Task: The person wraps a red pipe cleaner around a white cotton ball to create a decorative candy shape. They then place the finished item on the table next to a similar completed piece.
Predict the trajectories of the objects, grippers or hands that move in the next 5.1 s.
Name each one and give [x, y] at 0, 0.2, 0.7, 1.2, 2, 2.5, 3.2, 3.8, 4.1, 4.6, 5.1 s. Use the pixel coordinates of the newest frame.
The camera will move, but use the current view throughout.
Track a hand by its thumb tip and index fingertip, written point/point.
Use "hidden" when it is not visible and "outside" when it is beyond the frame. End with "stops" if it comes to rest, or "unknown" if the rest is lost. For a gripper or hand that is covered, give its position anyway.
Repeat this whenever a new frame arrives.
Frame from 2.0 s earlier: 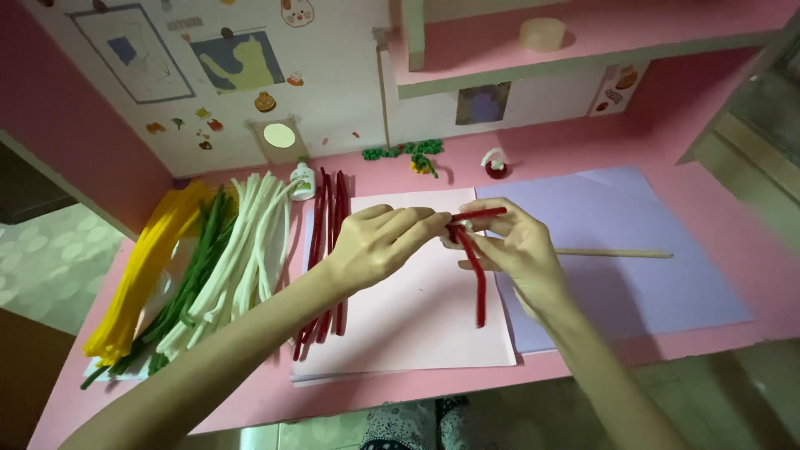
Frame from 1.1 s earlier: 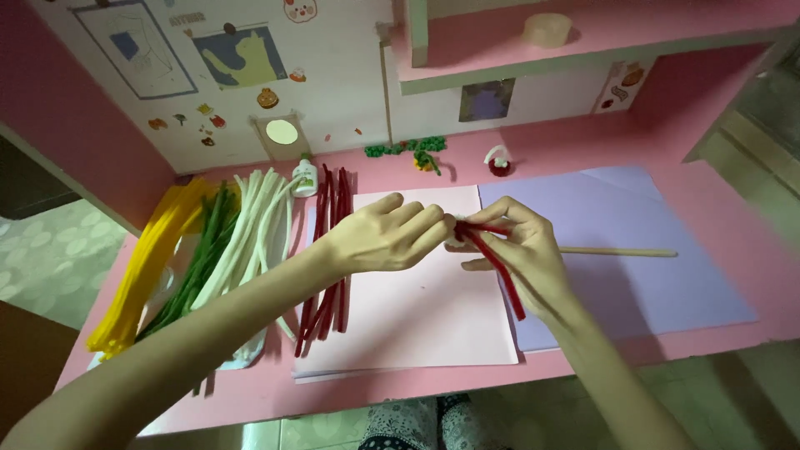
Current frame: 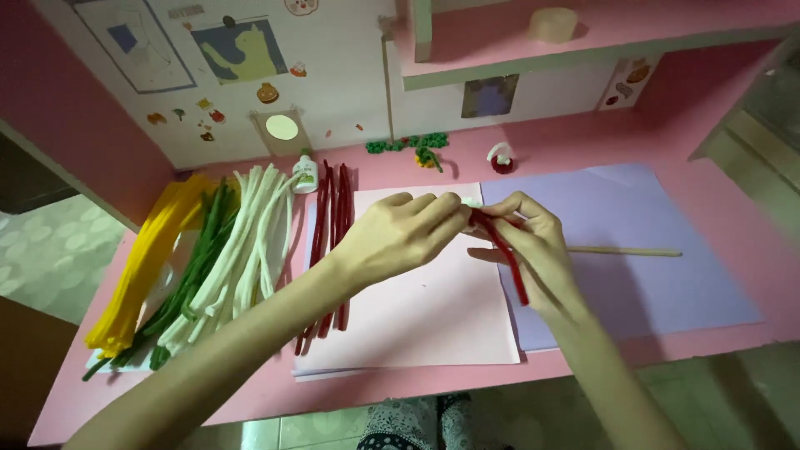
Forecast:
red pipe cleaner with white fluffy ball: [474, 212] [477, 212] [482, 204] [474, 215] [461, 230] [457, 232] [459, 229] [473, 222] [476, 220] [476, 228] [482, 245]
left hand: [446, 208]/[448, 222] [450, 210]/[449, 218] [463, 206]/[472, 214] [468, 209]/[466, 217] [456, 216]/[459, 205] [447, 225]/[446, 216] [455, 234]/[456, 229] [470, 225]/[461, 225] [463, 221]/[464, 216] [464, 228]/[468, 235] [467, 236]/[469, 237]
right hand: [484, 220]/[482, 218] [484, 218]/[483, 217] [490, 215]/[495, 211] [482, 213]/[486, 210] [468, 225]/[461, 220] [465, 235]/[453, 224] [464, 235]/[463, 224] [475, 223]/[474, 220] [481, 224]/[484, 211] [477, 235]/[485, 227] [493, 234]/[486, 236]

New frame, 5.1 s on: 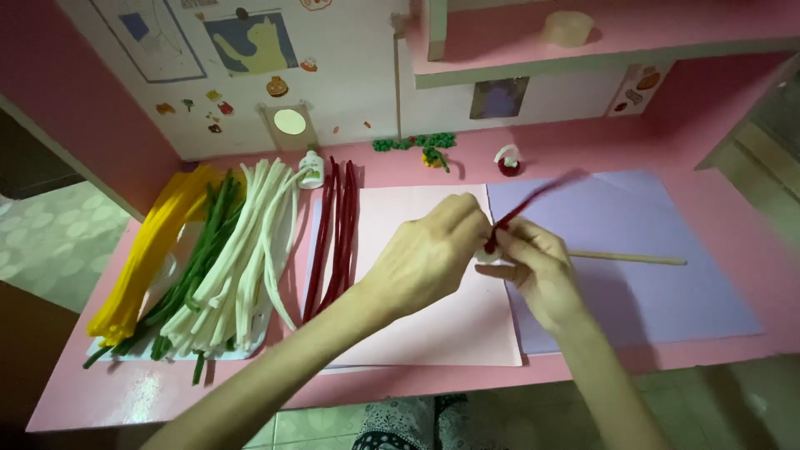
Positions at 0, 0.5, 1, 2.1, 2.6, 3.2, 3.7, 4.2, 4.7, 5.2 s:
red pipe cleaner with white fluffy ball: [490, 245] [492, 236] [485, 246] [444, 233] [441, 239] [445, 245] [442, 237] [445, 229] [445, 226] [438, 226]
left hand: [476, 235]/[478, 236] [477, 236]/[471, 254] [471, 239]/[473, 242] [439, 236]/[442, 237] [435, 239]/[440, 228] [431, 252]/[434, 247] [431, 240]/[431, 236] [437, 239]/[440, 242] [432, 233]/[435, 236] [439, 232]/[429, 214]
right hand: [501, 235]/[493, 236] [495, 246]/[497, 245] [490, 239]/[489, 239] [453, 237]/[451, 224] [446, 237]/[446, 231] [448, 244]/[448, 238] [447, 235]/[443, 237] [449, 231]/[448, 228] [450, 226]/[450, 224] [448, 224]/[444, 218]

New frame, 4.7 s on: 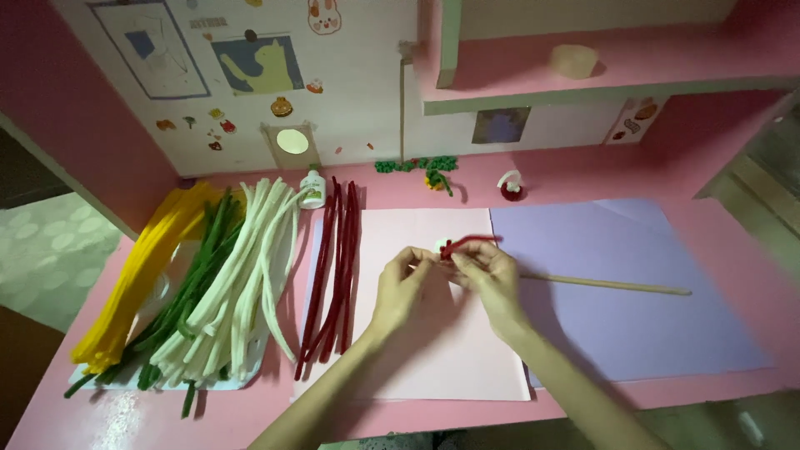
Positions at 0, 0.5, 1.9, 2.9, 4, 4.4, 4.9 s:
red pipe cleaner with white fluffy ball: [446, 251] [440, 253] [448, 253] [448, 268] [452, 261] stops
left hand: [433, 258]/[436, 261] [442, 259]/[432, 240] [438, 254]/[429, 258] [436, 266]/[435, 268] [446, 255]/[443, 263] [441, 259]/[442, 259] [443, 262]/[436, 264]
right hand: [452, 252]/[452, 249] [451, 251]/[446, 244] [443, 261]/[440, 246] [454, 248]/[434, 265] [440, 273]/[445, 253] [481, 239]/[452, 237] [448, 283]/[447, 250]

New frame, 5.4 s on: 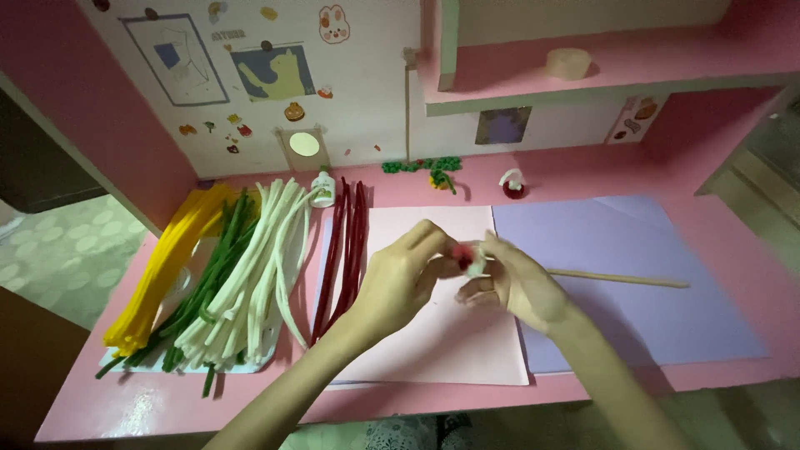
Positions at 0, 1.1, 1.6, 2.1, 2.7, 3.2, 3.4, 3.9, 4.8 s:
red pipe cleaner with white fluffy ball: [468, 259] [469, 261] [466, 300] [445, 260] [429, 219] [427, 226] [430, 225] [425, 226] [433, 239]
left hand: [453, 259]/[453, 257] [454, 254]/[451, 251] [460, 280]/[457, 279] [446, 259]/[438, 263] [434, 221]/[433, 219] [423, 228]/[429, 234] [424, 228]/[431, 231] [423, 223]/[433, 239] [433, 243]/[433, 257]
right hand: [487, 235]/[451, 247] [487, 250]/[467, 243] [465, 293]/[469, 290] [458, 267]/[456, 271] [439, 227]/[439, 217] [434, 233]/[439, 227] [442, 222]/[444, 223] [431, 231]/[435, 213] [439, 223]/[437, 231]

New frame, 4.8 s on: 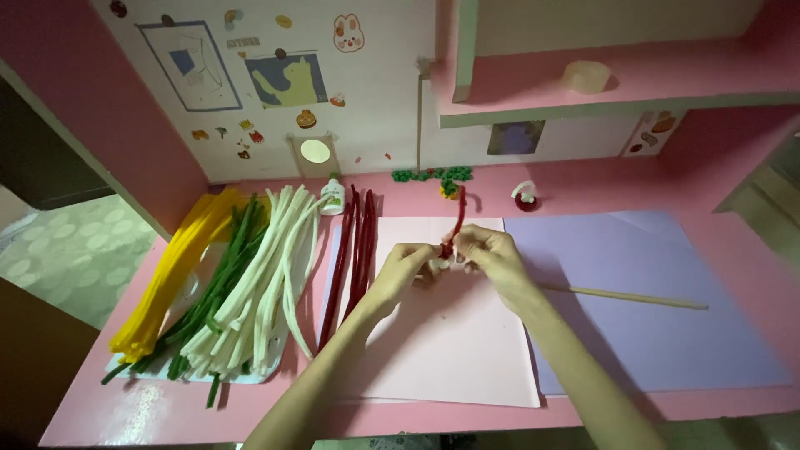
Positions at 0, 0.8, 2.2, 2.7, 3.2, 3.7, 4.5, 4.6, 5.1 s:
red pipe cleaner with white fluffy ball: [445, 251] [440, 245] [443, 246] [462, 235] [451, 245] [446, 238] [447, 243] [447, 242] [454, 236]
left hand: [445, 255]/[444, 269] [441, 246]/[445, 264] [435, 242]/[450, 251] [440, 240]/[443, 221] [443, 238]/[452, 231] [445, 244]/[447, 224] [444, 244]/[446, 228] [446, 246]/[447, 233] [428, 226]/[441, 219]
right hand: [452, 235]/[449, 243] [443, 243]/[450, 242] [460, 247]/[454, 222] [477, 232]/[460, 231] [464, 228]/[454, 233] [456, 233]/[453, 228] [455, 234]/[452, 231] [457, 232]/[451, 232] [469, 226]/[457, 227]

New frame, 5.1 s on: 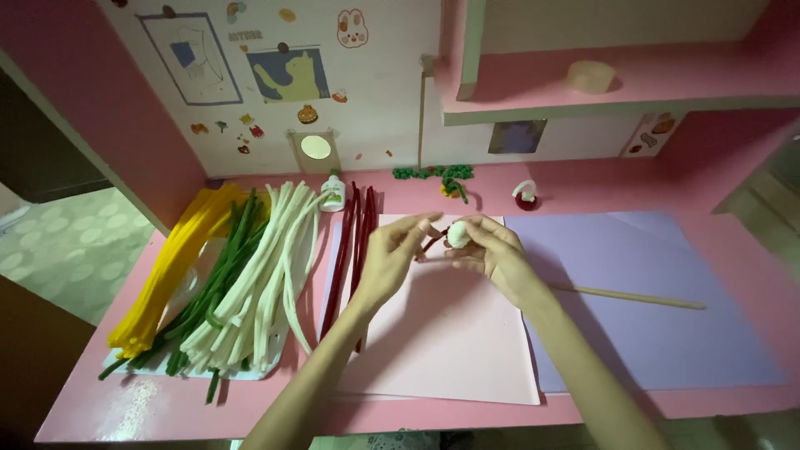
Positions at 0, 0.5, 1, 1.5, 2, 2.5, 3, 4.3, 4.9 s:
red pipe cleaner with white fluffy ball: [454, 234] [483, 236] [474, 230] [484, 237] [470, 246] [438, 253] [461, 266] [479, 265] [464, 285]
left hand: [429, 223]/[442, 216] [457, 253]/[461, 252] [482, 274]/[481, 280] [455, 240]/[459, 228] [448, 233]/[451, 233] [421, 248]/[425, 250] [438, 236]/[439, 243] [447, 251]/[444, 245] [454, 284]/[442, 288]
right hand: [469, 224]/[457, 225] [496, 227]/[466, 224] [493, 226]/[468, 219] [498, 225]/[474, 222] [468, 230]/[459, 240] [439, 255]/[441, 255] [456, 249]/[446, 255] [471, 260]/[467, 270] [474, 289]/[461, 291]

